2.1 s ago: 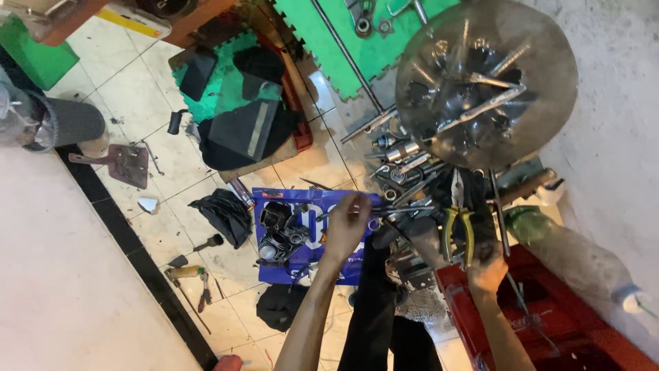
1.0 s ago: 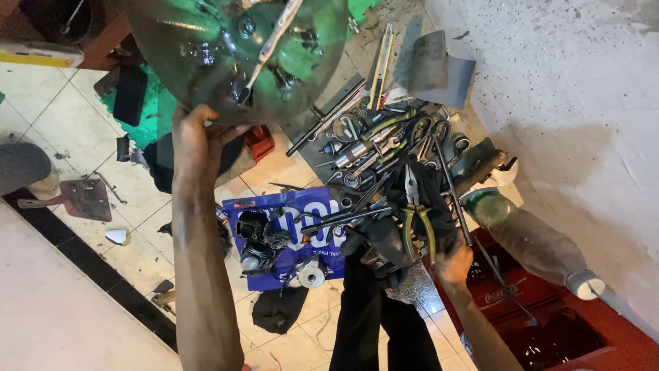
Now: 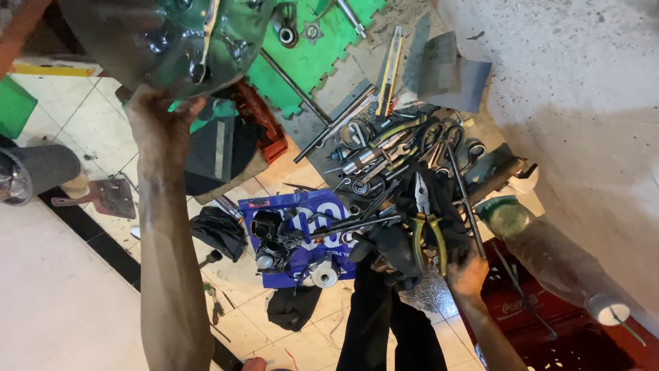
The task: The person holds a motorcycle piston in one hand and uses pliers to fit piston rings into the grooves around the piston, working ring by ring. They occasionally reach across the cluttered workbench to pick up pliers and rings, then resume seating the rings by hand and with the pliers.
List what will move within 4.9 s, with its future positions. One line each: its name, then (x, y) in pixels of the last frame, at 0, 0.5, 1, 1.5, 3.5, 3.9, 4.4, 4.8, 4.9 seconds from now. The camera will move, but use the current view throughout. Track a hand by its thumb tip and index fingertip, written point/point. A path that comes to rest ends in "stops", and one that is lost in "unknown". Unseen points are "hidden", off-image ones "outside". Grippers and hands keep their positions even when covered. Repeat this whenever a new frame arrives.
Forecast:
translucent plastic bowl with toothbrush and small parts: (170, 29) (170, 62) (164, 180) (281, 216) (301, 195) stops
yellow utility knife: (389, 70) (389, 70) (389, 70) (389, 70) (389, 70) (375, 86) (349, 96) stops
gray sandpaper sheets: (450, 74) (450, 74) (450, 74) (450, 74) (450, 74) (450, 74) (450, 74) (422, 89) (379, 77)
left hand: (157, 89)/(172, 76) (170, 127)/(169, 102) (187, 238)/(179, 223) (287, 246)/(277, 236) (372, 124)/(360, 119) (368, 109)/(358, 103) (386, 117)/(377, 108) (389, 108)/(381, 94) (347, 96)/(344, 83)
right hand: (453, 258)/(470, 241) (445, 263)/(462, 243) (449, 250)/(462, 236) (437, 221)/(448, 212) (437, 304)/(440, 297) (432, 264)/(433, 260) (423, 265)/(436, 257) (421, 266)/(444, 253) (421, 265)/(444, 253)

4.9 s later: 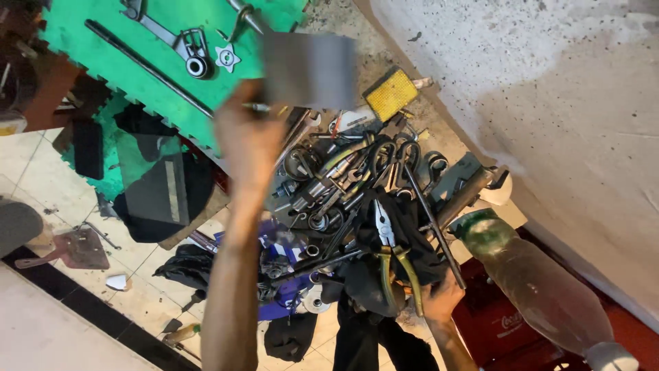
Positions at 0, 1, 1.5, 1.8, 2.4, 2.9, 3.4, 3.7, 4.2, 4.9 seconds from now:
gray sandpaper sheets: (307, 70) (216, 121) stops
left hand: (280, 102)/(272, 87) (314, 209)/(307, 201) (359, 185)/(359, 165) (358, 169)/(359, 149) (354, 163)/(364, 159) (352, 155)/(358, 165) (336, 214)/(330, 182) (338, 208)/(335, 183) (316, 208)/(342, 185) (323, 209)/(330, 194)
right hand: (427, 279)/(451, 261) (429, 272)/(440, 264) (427, 271)/(431, 261) (432, 267)/(438, 262) (433, 267)/(442, 263) (432, 267)/(442, 261) (430, 269)/(445, 257) (431, 268)/(440, 267) stops

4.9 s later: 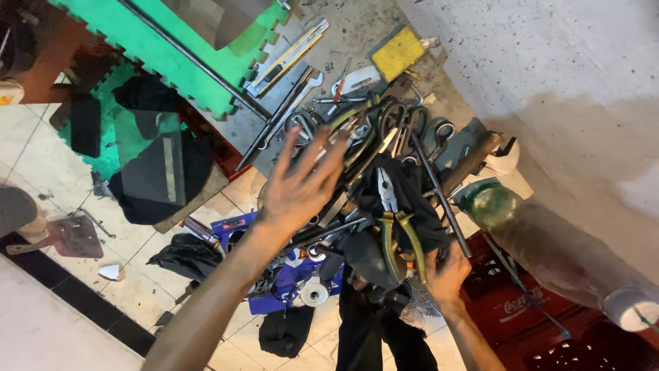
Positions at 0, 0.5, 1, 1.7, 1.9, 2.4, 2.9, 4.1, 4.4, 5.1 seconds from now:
thin metal pick tool: hidden (354, 236) (377, 315) outside outside outside hidden hidden hidden outside
left hand: (327, 168)/(335, 153) (355, 264)/(350, 268) (373, 343)/(366, 331) outside outside (337, 333)/(340, 326) outside outside outside outside
right hand: (435, 246)/(446, 238) (437, 292)/(438, 286) (382, 328)/(378, 328) outside outside outside outside outside outside outside

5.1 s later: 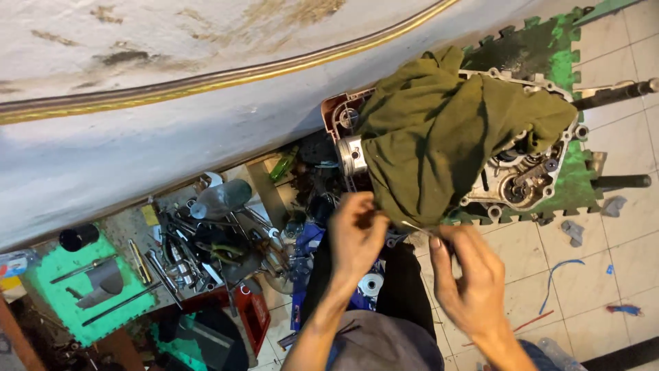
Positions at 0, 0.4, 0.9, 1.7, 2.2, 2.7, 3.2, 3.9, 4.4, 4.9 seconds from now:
thin metal pick tool: (416, 228) (369, 140) (363, 139) (369, 154) hidden hidden hidden hidden (365, 156) hidden
olive green cloth: (448, 129) (448, 101) stops
left hand: (370, 207)/(369, 201) (366, 151)/(344, 114) (354, 155)/(351, 123) (363, 160)/(355, 141) (362, 162)/(357, 141) (362, 159)/(356, 138) (360, 163)/(359, 143) (360, 157)/(356, 142) (361, 161)/(358, 146) (361, 160)/(357, 149)
right hand: (437, 235)/(440, 232) (391, 159)/(384, 138) (385, 156)/(370, 131) (392, 178)/(385, 153) (397, 169)/(380, 150) (407, 167)/(386, 150) (390, 164)/(373, 147) (395, 166)/(379, 143) (392, 166)/(377, 148) (394, 175)/(376, 152)

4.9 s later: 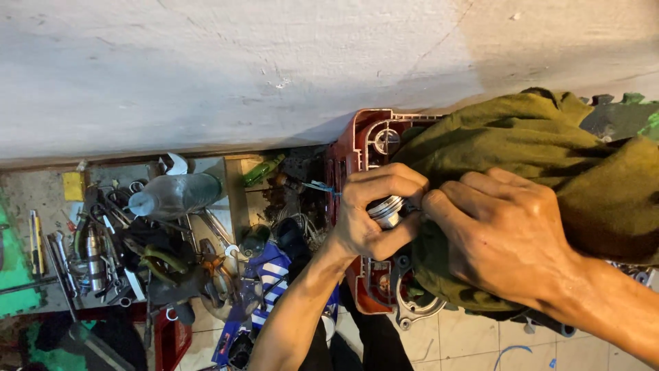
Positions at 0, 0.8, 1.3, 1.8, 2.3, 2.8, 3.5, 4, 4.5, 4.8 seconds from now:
thin metal pick tool: hidden hidden (431, 214) (422, 233) (425, 254) (424, 254) (427, 259) (420, 244) (426, 250) (427, 255)
silver motorcycle piston: (387, 211) (393, 209) (395, 208) (394, 231) (405, 249) (404, 251) (411, 256) (404, 239) stops
left hand: (417, 218)/(420, 202) (416, 217)/(422, 194) (423, 221)/(416, 194) (410, 243)/(415, 203) (416, 258)/(430, 231) (417, 264)/(429, 236) (429, 253)/(426, 226) (415, 249)/(422, 212) (420, 249)/(417, 214) (416, 250)/(416, 214)
right hand: (457, 247)/(439, 210) (470, 255)/(451, 207) (468, 255)/(458, 197) (435, 262)/(438, 242) (437, 280)/(440, 261) (433, 284)/(435, 262) (435, 296)/(440, 261) (437, 284)/(437, 252) (432, 263)/(435, 251) (436, 273)/(437, 255)

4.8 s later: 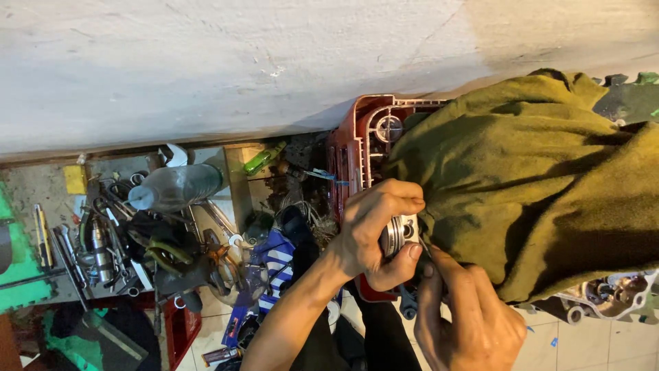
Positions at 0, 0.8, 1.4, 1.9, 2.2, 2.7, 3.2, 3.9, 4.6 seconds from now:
thin metal pick tool: (425, 248) (419, 239) (423, 239) (418, 238) (421, 239) (415, 239) (415, 250) (412, 252) (410, 256)
left hand: (413, 243)/(414, 206) (417, 245)/(420, 209) (418, 247)/(426, 214) (412, 246)/(421, 219) (416, 243)/(421, 222) (412, 248)/(417, 219) (410, 256)/(417, 212) (402, 266)/(406, 217) (406, 261)/(405, 228)
right hand: (435, 266)/(436, 248) (426, 262)/(431, 252) (444, 274)/(435, 246) (444, 268)/(433, 248) (448, 263)/(435, 249) (455, 263)/(443, 265) (429, 280)/(426, 260) (413, 276)/(422, 247) (414, 273)/(417, 259)

